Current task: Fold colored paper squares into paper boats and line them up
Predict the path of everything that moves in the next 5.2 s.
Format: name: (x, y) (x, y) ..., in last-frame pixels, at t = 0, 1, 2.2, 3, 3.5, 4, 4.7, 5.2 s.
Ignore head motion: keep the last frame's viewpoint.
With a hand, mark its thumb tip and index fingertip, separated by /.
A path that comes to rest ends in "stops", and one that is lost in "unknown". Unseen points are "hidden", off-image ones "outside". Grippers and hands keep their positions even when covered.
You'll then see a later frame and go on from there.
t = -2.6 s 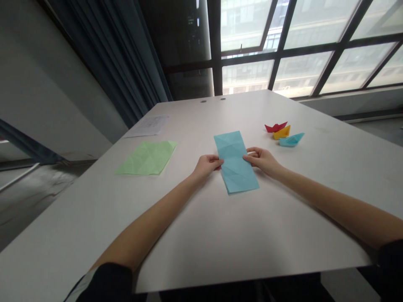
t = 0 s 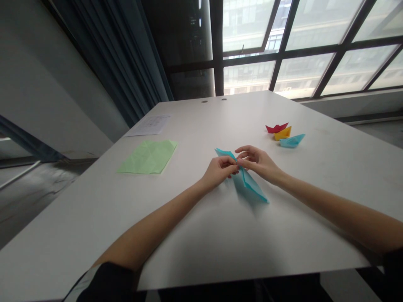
light blue paper square: (244, 174) (229, 163) (232, 174) (229, 173) (229, 173) (230, 173) (231, 173) (231, 167)
left hand: (239, 168)/(237, 169) (209, 163)/(203, 164) (227, 172)/(227, 166) (219, 185)/(211, 159) (218, 186)/(212, 160) (213, 160)/(209, 154) (207, 173)/(207, 160) (204, 169)/(204, 163)
right hand: (238, 162)/(236, 153) (252, 161)/(250, 148) (240, 173)/(233, 167) (244, 186)/(236, 162) (246, 187)/(236, 172) (244, 170)/(241, 171) (252, 162)/(254, 161) (253, 163)/(260, 162)

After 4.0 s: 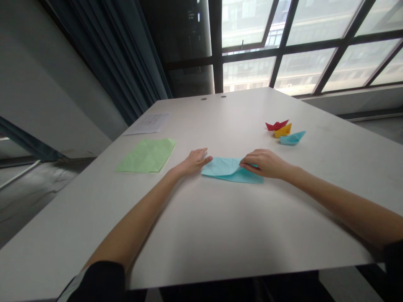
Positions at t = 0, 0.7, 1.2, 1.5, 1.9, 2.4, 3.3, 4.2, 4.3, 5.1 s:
light blue paper square: (230, 169) (231, 169) (230, 164) (232, 163) (233, 169) (233, 169) (234, 168) (239, 160) (238, 162) (230, 168)
left hand: (213, 157)/(208, 150) (207, 169)/(206, 157) (203, 166)/(203, 160) (198, 162)/(203, 161) (196, 162)/(204, 163) (229, 171)/(225, 159) (228, 176)/(211, 157) (221, 163)/(209, 150) (222, 173)/(209, 153) (211, 166)/(208, 155)
right hand: (243, 166)/(241, 168) (252, 159)/(254, 158) (253, 159)/(260, 158) (256, 158)/(257, 157) (263, 154)/(254, 158) (237, 178)/(231, 161) (252, 177)/(241, 155) (250, 147)/(248, 146) (251, 149)/(252, 135) (245, 167)/(242, 161)

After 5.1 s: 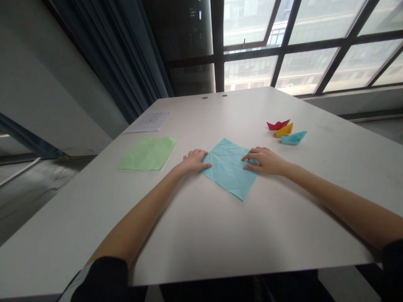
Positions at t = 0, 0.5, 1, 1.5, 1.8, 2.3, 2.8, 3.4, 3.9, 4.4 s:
light blue paper square: (230, 167) (232, 167) (232, 162) (234, 161) (234, 169) (234, 171) (233, 170) (233, 169) (239, 158) (232, 156)
left hand: (211, 165)/(208, 154) (209, 166)/(205, 156) (207, 163)/(206, 157) (202, 160)/(205, 159) (198, 160)/(207, 162) (230, 171)/(230, 160) (221, 174)/(207, 156) (218, 175)/(208, 155) (215, 152)/(199, 139) (210, 147)/(209, 145)
right hand: (245, 167)/(242, 161) (251, 161)/(249, 146) (253, 156)/(254, 155) (257, 156)/(255, 154) (265, 154)/(253, 157) (242, 171)/(234, 161) (250, 177)/(243, 154) (249, 158)/(247, 160) (257, 141)/(258, 146) (252, 147)/(252, 138)

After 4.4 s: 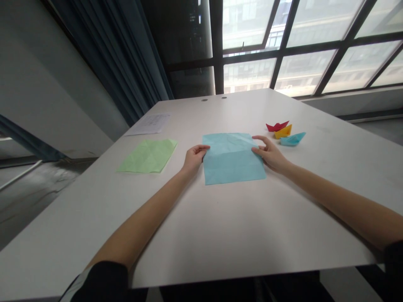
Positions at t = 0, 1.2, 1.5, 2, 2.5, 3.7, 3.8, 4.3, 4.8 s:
light blue paper square: (232, 158) (231, 165) (231, 166) (233, 168) (233, 163) (237, 172) (238, 172) (240, 170) (229, 166)
left hand: (210, 150)/(209, 147) (222, 153)/(220, 151) (220, 153)/(221, 152) (226, 164)/(226, 163) (221, 152)/(220, 154) (228, 170)/(228, 160) (235, 184)/(232, 158) (234, 187)/(236, 156) (222, 159)/(223, 161)
right hand: (251, 149)/(251, 140) (244, 154)/(245, 152) (246, 156)/(247, 154) (247, 155)/(248, 152) (246, 154)/(245, 153) (248, 152)/(248, 149) (247, 153)/(248, 149) (248, 150)/(247, 148) (252, 144)/(245, 148)

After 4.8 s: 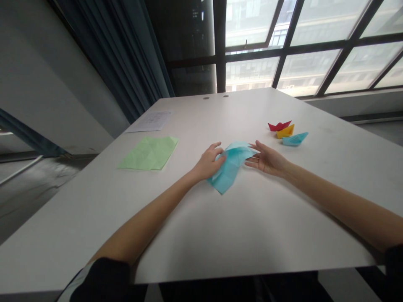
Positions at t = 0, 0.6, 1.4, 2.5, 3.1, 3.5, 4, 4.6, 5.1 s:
light blue paper square: (231, 164) (231, 151) (231, 160) (234, 164) (240, 187) (245, 192) (239, 155) (234, 161) (234, 164)
left hand: (225, 157)/(225, 158) (207, 148)/(205, 151) (216, 152)/(207, 138) (222, 153)/(220, 147) (225, 167)/(229, 158) (225, 170)/(230, 159) (200, 136)/(210, 136) (220, 155)/(218, 148) (221, 152)/(219, 150)
right hand: (254, 143)/(248, 146) (255, 147)/(262, 132) (253, 150)/(252, 145) (249, 153)/(247, 148) (251, 151)/(239, 156) (255, 171)/(247, 166) (256, 149)/(255, 143) (253, 152)/(250, 149) (251, 153)/(249, 149)

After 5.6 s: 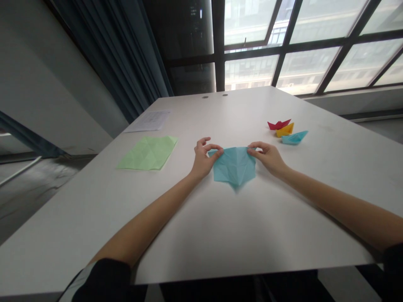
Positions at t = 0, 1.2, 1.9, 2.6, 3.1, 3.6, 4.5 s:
left hand: (223, 151)/(220, 150) (228, 153)/(223, 155) (223, 155)/(216, 142) (227, 154)/(223, 152) (224, 153)/(219, 151) (223, 152)/(216, 152) (219, 156)/(216, 156)
right hand: (248, 151)/(248, 150) (241, 162)/(242, 158) (243, 156)/(239, 151) (243, 159)/(240, 156) (243, 160)/(241, 157) (244, 157)/(240, 161) (246, 154)/(244, 153)

